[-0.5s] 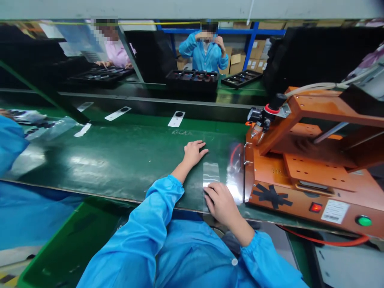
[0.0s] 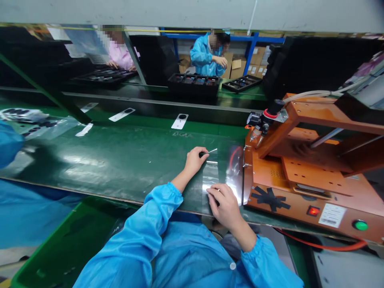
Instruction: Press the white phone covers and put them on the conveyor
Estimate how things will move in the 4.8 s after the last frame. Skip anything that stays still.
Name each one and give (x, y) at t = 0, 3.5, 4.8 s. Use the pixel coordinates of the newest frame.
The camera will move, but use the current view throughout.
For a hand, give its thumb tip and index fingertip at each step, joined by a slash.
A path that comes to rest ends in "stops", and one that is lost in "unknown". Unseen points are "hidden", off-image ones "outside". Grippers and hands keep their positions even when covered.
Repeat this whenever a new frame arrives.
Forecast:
white phone cover: (179, 122) (206, 118) (211, 197)
left hand: (208, 156)/(209, 154) (206, 119)/(203, 116) (209, 226)/(206, 204)
right hand: (212, 195)/(207, 191) (221, 206)/(215, 206) (213, 178)/(214, 182)

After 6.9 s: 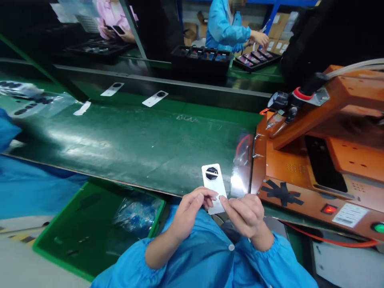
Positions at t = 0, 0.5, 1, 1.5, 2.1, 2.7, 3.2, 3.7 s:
left hand: (202, 194)/(216, 197) (206, 191)/(212, 195) (205, 192)/(209, 197) (198, 191)/(208, 198) (201, 191)/(201, 199) (211, 217)/(209, 192) stops
right hand: (229, 203)/(217, 207) (226, 204)/(211, 213) (222, 205)/(215, 207) (221, 199)/(218, 199) (214, 189)/(216, 193) (215, 171)/(217, 176) stops

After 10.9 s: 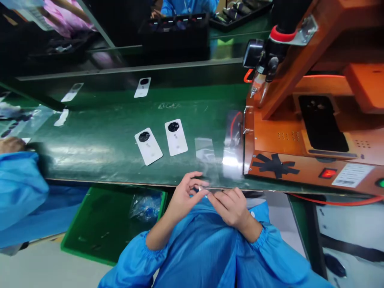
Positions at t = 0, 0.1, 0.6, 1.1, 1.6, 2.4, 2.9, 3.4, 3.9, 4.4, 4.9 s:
white phone cover: (176, 137) (176, 137) (176, 137) (176, 137) (176, 137) (189, 157) (187, 157) (186, 156) (187, 168) (363, 125) (352, 113)
clear plastic film sheet: (206, 160) (207, 158) (205, 155) (211, 156) (218, 154) stops
left hand: (206, 190)/(201, 178) (205, 186)/(201, 174) (201, 183)/(203, 179) (213, 179)/(212, 167) (197, 166)/(189, 148) (201, 186)/(194, 169) (200, 185)/(194, 170) (200, 185)/(194, 170) (190, 192)/(193, 186) (204, 176)/(206, 171) (205, 175)/(206, 172)
right hand: (214, 200)/(208, 196) (211, 202)/(207, 196) (205, 182)/(201, 178) (221, 183)/(218, 180) (208, 147)/(211, 151) (187, 139)/(191, 145) (190, 138)/(192, 143) (191, 139)/(191, 143) (195, 202)/(180, 181) (347, 163)/(329, 140) (337, 141)/(316, 129)

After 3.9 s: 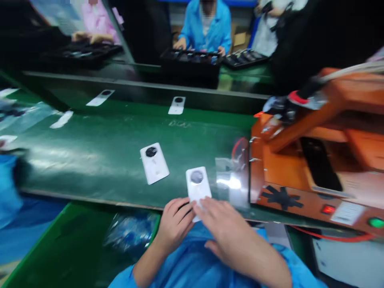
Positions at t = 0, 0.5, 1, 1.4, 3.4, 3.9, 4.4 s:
white phone cover: (199, 192) (368, 180) (351, 164) (356, 169) outside stops
white phone cover: (177, 105) (177, 105) (177, 105) (177, 105) (177, 105) (197, 109) (199, 116)
left hand: (195, 217)/(199, 211) (210, 200)/(212, 194) (211, 199)/(212, 195) (210, 199)/(212, 196) (258, 175)/(254, 162) (211, 107)/(206, 104) (201, 119)/(199, 113)
right hand: (203, 230)/(190, 205) (345, 202)/(330, 180) (332, 179)/(314, 165) (325, 188)/(312, 168) unknown

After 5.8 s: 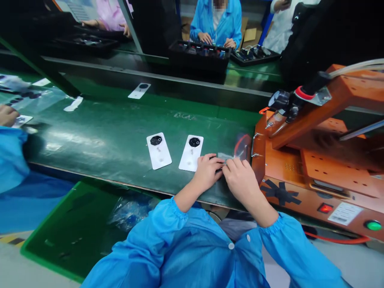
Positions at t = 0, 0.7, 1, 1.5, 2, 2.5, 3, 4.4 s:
white phone cover: (191, 153) (194, 158) (195, 181) (200, 182) (200, 181) (199, 180) (200, 180) (346, 265)
left hand: (223, 172)/(227, 166) (201, 185)/(197, 166) (195, 207)/(198, 190) (197, 208)/(196, 187) (203, 207)/(198, 186) (203, 207)/(198, 185) (203, 207)/(197, 185) (277, 188)/(276, 184)
right hand: (227, 171)/(226, 172) (227, 183)/(227, 187) (222, 191)/(221, 195) (229, 176)/(229, 181) (202, 165)/(202, 169) (202, 162)/(203, 167) (203, 163)/(203, 167) outside/(336, 284)

